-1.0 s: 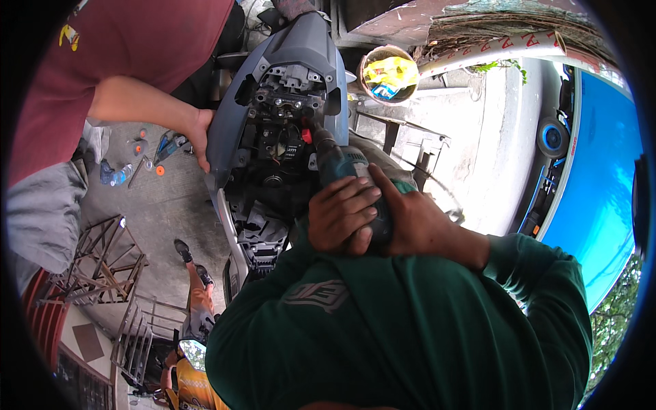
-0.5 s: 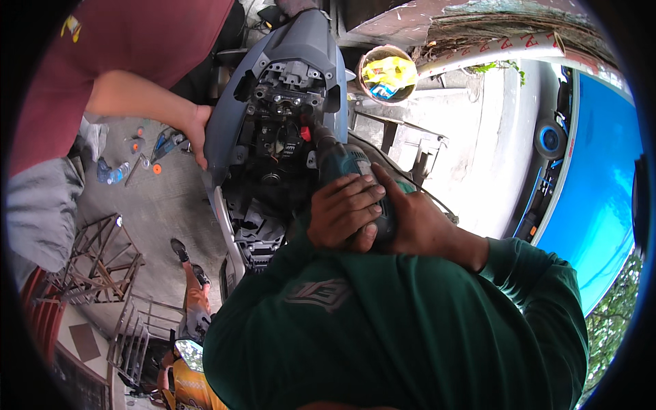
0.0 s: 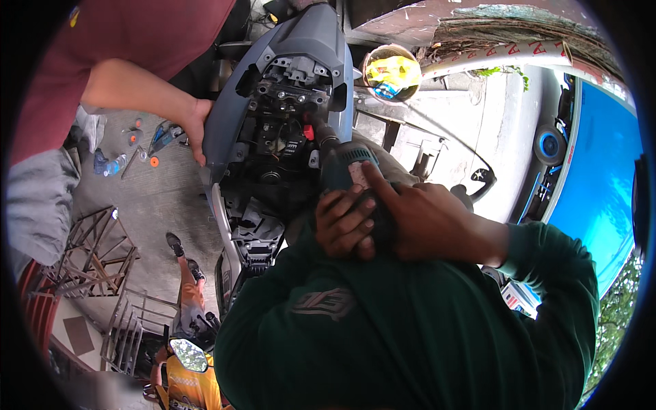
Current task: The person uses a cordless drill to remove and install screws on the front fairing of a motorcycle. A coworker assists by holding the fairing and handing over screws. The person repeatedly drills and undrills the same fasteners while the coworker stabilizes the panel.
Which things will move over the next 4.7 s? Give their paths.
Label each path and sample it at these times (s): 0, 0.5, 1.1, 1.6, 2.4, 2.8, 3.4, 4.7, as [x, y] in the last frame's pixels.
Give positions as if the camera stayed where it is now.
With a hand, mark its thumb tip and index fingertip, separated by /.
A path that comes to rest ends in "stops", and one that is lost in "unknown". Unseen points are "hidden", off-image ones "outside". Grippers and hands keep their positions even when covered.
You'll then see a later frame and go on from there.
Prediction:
teal and black power drill: [353, 178] [357, 184] [355, 185] [358, 189] [364, 196] [374, 216] [451, 188] [425, 184]
left hand: [369, 238]/[364, 225] [383, 224]/[374, 216] [385, 233]/[380, 221] [399, 241]/[394, 231] [404, 253]/[402, 242] [418, 271]/[415, 261] [399, 217]/[397, 209] [301, 192]/[296, 190]
right hand: [401, 239]/[370, 163] [397, 229]/[382, 164] [396, 241]/[391, 171] [402, 245]/[395, 185] [406, 255]/[401, 200] [412, 267]/[413, 220] [452, 223]/[450, 201] [432, 205]/[427, 196]

